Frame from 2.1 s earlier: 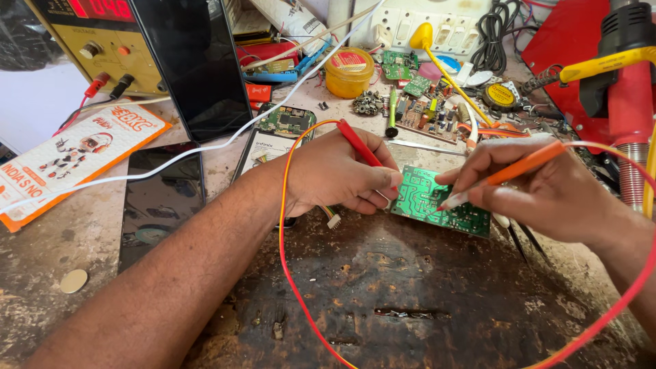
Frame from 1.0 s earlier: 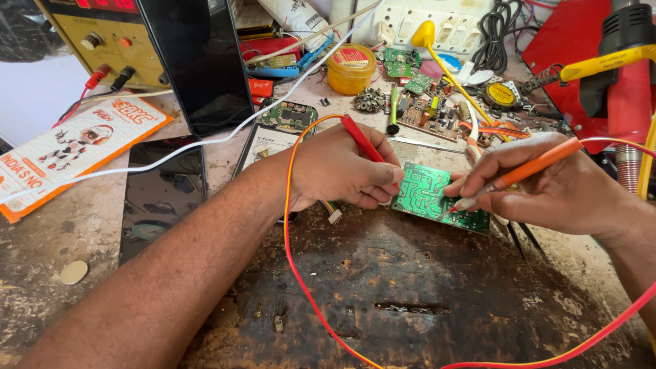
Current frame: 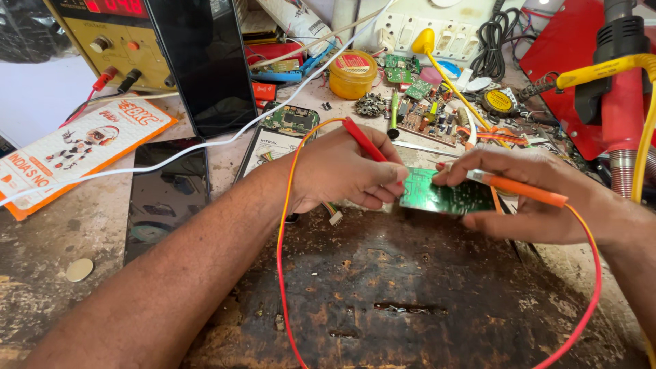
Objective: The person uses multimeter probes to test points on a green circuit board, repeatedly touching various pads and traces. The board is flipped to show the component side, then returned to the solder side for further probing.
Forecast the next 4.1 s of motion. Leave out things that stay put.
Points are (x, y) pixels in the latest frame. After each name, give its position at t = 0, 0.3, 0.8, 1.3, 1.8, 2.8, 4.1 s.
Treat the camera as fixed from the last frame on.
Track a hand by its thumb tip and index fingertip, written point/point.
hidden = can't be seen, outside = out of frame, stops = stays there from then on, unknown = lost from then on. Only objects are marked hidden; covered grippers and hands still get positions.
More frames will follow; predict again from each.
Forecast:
green circuit board: (446, 194) (425, 179) (417, 175) (414, 185) (425, 206) (415, 192) (415, 192)
red test probe: (366, 142) (330, 131) (314, 132) (309, 139) (338, 163) (339, 147) (340, 144)
orange test probe with LED tip: (512, 187) (477, 176) (464, 177) (470, 192) (471, 224) (492, 166) (489, 165)
left hand: (402, 171)/(397, 175) (372, 152)/(368, 155) (358, 152)/(353, 155) (352, 166)/(348, 168) (373, 201)/(366, 201) (374, 184)/(367, 184) (373, 179)/(366, 181)
right hand: (467, 229)/(447, 189) (437, 187)/(419, 175) (429, 185)/(410, 176) (426, 200)/(406, 188) (426, 265)/(400, 207) (446, 189)/(444, 178) (444, 186)/(449, 177)

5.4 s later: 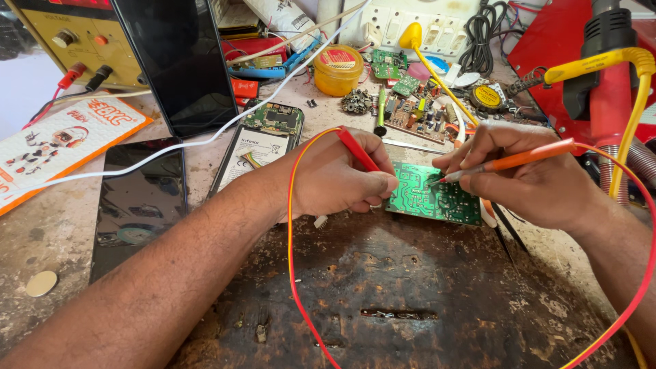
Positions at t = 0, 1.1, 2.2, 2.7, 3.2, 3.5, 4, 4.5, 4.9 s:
right hand: (467, 180)/(476, 174) (468, 183)/(478, 177) (459, 188)/(465, 184) (460, 186)/(453, 175) stops

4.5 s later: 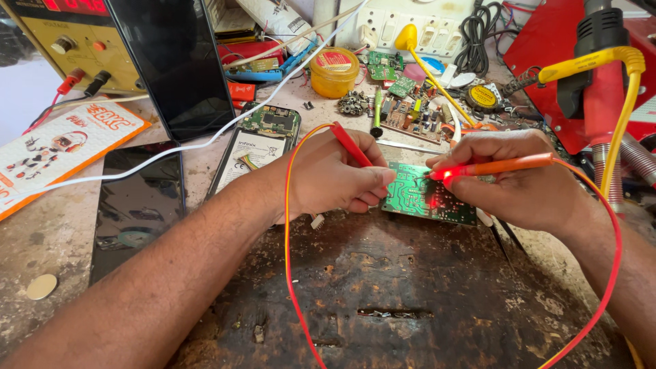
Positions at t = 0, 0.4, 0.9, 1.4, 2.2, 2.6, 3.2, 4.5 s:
orange test probe with LED tip: (494, 167) (493, 165) (493, 164) (487, 163) (482, 166) (479, 169) stops
right hand: (453, 183)/(446, 174) (453, 181)/(444, 172) (453, 181)/(444, 171) (443, 179)/(437, 168) (439, 181)/(433, 169) (438, 185)/(431, 172) (436, 189)/(428, 177) (437, 192)/(426, 179)

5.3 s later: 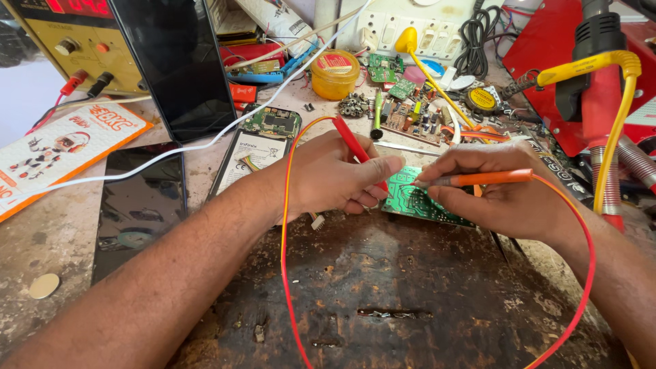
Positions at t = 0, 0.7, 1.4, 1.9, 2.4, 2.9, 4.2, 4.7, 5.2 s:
orange test probe with LED tip: (478, 178) (482, 175) (479, 170) (479, 168) (477, 169) (472, 171) (472, 167) (472, 166) (479, 161)
left hand: (401, 159)/(381, 182) (401, 176)/(380, 189) (398, 181)/(381, 189) stops
right hand: (439, 196)/(427, 183) (440, 192)/(432, 180) (437, 185)/(431, 173) (437, 186)/(430, 174) (438, 184)/(429, 172) (435, 186)/(426, 172) (435, 180)/(428, 166) (434, 181)/(427, 166) (438, 175)/(434, 160)

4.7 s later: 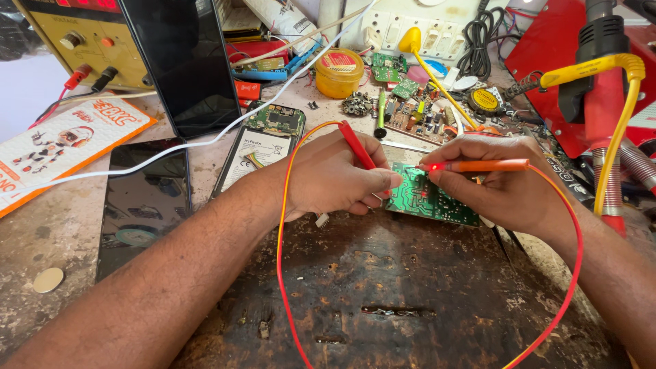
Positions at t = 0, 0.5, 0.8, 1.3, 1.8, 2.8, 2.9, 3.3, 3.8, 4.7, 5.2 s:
orange test probe with LED tip: (476, 166) (483, 161) (480, 164) (476, 167) (509, 141) (498, 144) (501, 148) (504, 144) (505, 145) (501, 146) (495, 144)
left hand: (401, 179)/(384, 188) (401, 178)/(384, 187) (401, 179)/(384, 188) (400, 179)/(383, 188) (401, 178)/(384, 187) (399, 176)/(383, 186) (399, 176)/(384, 185) (400, 174)/(382, 185) (403, 163)/(387, 182) (399, 181)/(388, 189) (399, 181)/(388, 189)
right hand: (438, 180)/(431, 166) (442, 174)/(438, 159) (441, 178)/(435, 160) (442, 181)/(431, 165) (473, 149)/(459, 149) (464, 165)/(466, 158) (464, 168)/(466, 160) (468, 161)/(468, 158) (466, 164)/(468, 160) (464, 161)/(464, 158) (462, 159)/(461, 154)

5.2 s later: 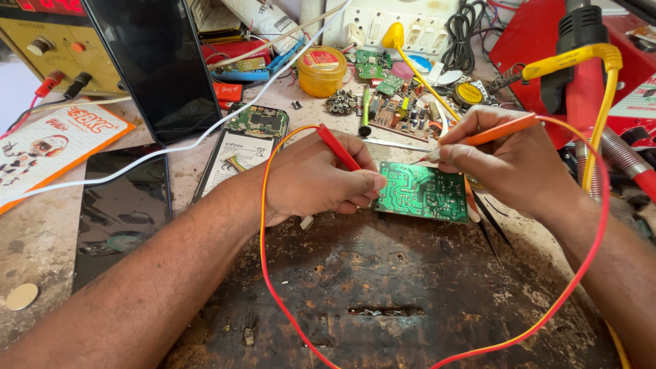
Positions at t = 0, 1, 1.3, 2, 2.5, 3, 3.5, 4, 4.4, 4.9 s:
green circuit board: (421, 192) (421, 192) (421, 192) (421, 192) (421, 192) (419, 194) (417, 147) (425, 138) (428, 135) (432, 132)
red test probe: (339, 149) (339, 151) (338, 152) (338, 151) (338, 151) (336, 144) (332, 128) (318, 125) (316, 128) (315, 132)
orange test probe with LED tip: (480, 138) (473, 143) (473, 145) (482, 140) (488, 137) (478, 169) (486, 187) (469, 197) (467, 200) (465, 202)
left hand: (384, 180)/(374, 188) (382, 183)/(371, 189) (383, 184)/(371, 189) (381, 182)/(370, 188) (380, 183)/(370, 187) (381, 166)/(369, 180) (386, 130)/(394, 130) (390, 135)/(409, 118) (391, 140)/(409, 113) (390, 145)/(412, 113)
right hand: (447, 155)/(447, 150) (442, 158)/(441, 154) (443, 162)/(439, 155) (450, 158)/(450, 148) (457, 154)/(452, 148) (430, 202)/(437, 162) (436, 168)/(455, 173) (429, 194)/(438, 191) (426, 201)/(433, 196) (426, 200)/(433, 200)

